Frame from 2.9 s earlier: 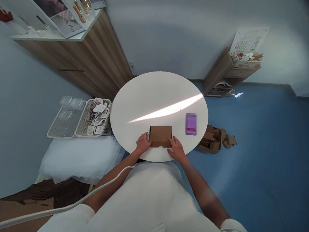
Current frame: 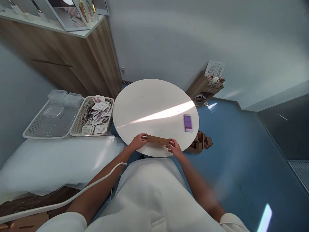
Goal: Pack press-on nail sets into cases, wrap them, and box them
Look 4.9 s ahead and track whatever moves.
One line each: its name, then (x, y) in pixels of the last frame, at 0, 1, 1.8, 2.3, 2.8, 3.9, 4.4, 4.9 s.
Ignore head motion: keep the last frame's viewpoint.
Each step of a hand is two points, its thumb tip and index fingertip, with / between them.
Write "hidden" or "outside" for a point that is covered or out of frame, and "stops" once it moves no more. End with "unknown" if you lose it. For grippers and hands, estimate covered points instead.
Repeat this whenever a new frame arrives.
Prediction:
small brown cardboard box: (158, 140) (170, 139) (189, 148) (214, 148) (193, 138) stops
left hand: (147, 141)/(148, 136) (164, 143)/(159, 137) (184, 143)/(180, 141) (212, 143)/(206, 141) (218, 142)/(212, 139) unknown
right hand: (168, 146)/(168, 140) (180, 145)/(181, 139) (195, 151)/(197, 147) (220, 150)/(220, 148) (220, 150)/(222, 150) (209, 171)/(195, 168) unknown

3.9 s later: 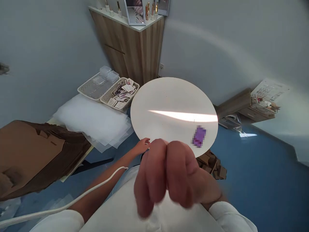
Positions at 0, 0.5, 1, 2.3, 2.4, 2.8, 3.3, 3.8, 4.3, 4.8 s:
card of purple press-on nails: hidden hidden hidden (122, 98) (121, 99) (121, 102) (147, 124) (164, 134) (168, 137) (167, 137)

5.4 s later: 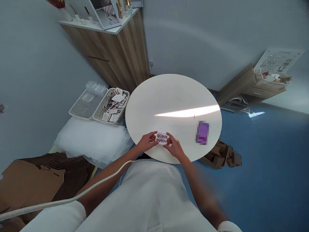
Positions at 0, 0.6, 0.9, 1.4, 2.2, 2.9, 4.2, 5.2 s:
card of purple press-on nails: (162, 138) (140, 130) (137, 129) (136, 127) (134, 119) stops
left hand: (159, 142)/(158, 132) (137, 134)/(138, 125) (135, 133)/(136, 125) (133, 133)/(134, 125) (130, 125)/(131, 118) (130, 133)/(129, 127) (82, 158)/(87, 151) (94, 94)/(96, 92)
right hand: (164, 146)/(166, 133) (142, 135)/(144, 125) (137, 137)/(142, 125) (133, 134)/(141, 126) (131, 128)/(138, 119) (135, 139)/(139, 131) (102, 151)/(103, 146) (105, 92)/(108, 88)

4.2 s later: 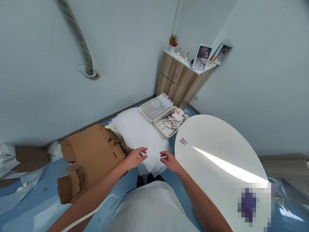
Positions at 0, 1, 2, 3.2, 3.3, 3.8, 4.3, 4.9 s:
clear hinged plastic case: hidden (169, 103) (167, 112) (214, 186) (218, 186) (224, 191) stops
left hand: (149, 156)/(150, 150) (167, 105)/(165, 103) (165, 115)/(161, 110) (208, 179)/(204, 167) (212, 178)/(207, 167) (222, 183)/(216, 180) (223, 184)/(219, 181) (215, 199)/(220, 182)
right hand: (162, 159)/(161, 154) (171, 107)/(173, 104) (171, 114)/(172, 115) (219, 186)/(218, 186) (222, 189)/(221, 190) (226, 197)/(226, 199) (221, 204)/(224, 195) (223, 207)/(228, 199)

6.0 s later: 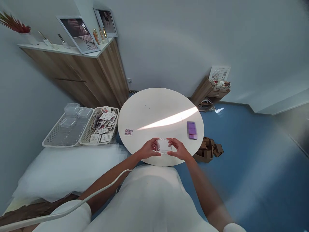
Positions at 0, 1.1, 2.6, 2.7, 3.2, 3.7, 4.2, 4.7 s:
clear hinged plastic case: (164, 145) (164, 144) (165, 141) (165, 140) (166, 138) stops
left hand: (161, 157)/(161, 141) (160, 150)/(160, 148) (162, 151)/(161, 146) (162, 149)/(161, 144) (163, 147)/(161, 142) (158, 150)/(157, 146) (124, 140)/(124, 131) (125, 139)/(127, 131)
right hand: (168, 154)/(169, 145) (170, 140)/(168, 141) (170, 151)/(169, 146) (170, 150)/(168, 144) (169, 149)/(170, 141) (171, 148)/(173, 140) (136, 140)/(136, 133) (133, 137)/(134, 129)

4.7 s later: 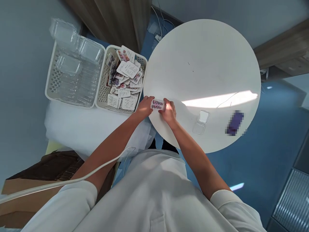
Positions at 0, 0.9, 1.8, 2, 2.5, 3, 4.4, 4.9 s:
card of purple press-on nails: (157, 104) (176, 123) (199, 128) (199, 128) (199, 127) (200, 135) (205, 161) (221, 158)
clear hinged plastic case: (201, 122) (201, 122) (201, 122) (201, 122) (201, 122) (201, 130) (205, 159) (220, 156)
left hand: (151, 110)/(154, 99) (169, 128)/(174, 116) (191, 132)/(196, 123) (191, 132)/(196, 122) (193, 132)/(195, 121) (196, 135)/(192, 128) (197, 160)/(196, 150) (216, 164)/(209, 149)
right hand: (161, 110)/(164, 99) (179, 130)/(182, 119) (199, 134)/(202, 125) (198, 134)/(201, 124) (199, 134)/(204, 122) (203, 140)/(203, 129) (217, 170)/(213, 157) (227, 166)/(224, 153)

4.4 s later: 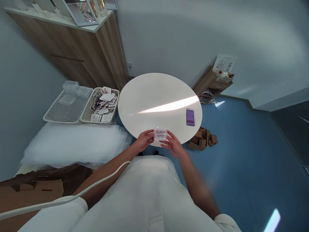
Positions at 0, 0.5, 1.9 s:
card of purple press-on nails: (160, 134) (171, 130) (129, 114)
clear hinged plastic case: (160, 133) (171, 129) (128, 113)
left hand: (154, 135)/(155, 131) (167, 133)/(166, 130) (128, 118)/(124, 113)
right hand: (168, 136)/(166, 131) (176, 133)/(175, 128) (131, 117)/(133, 114)

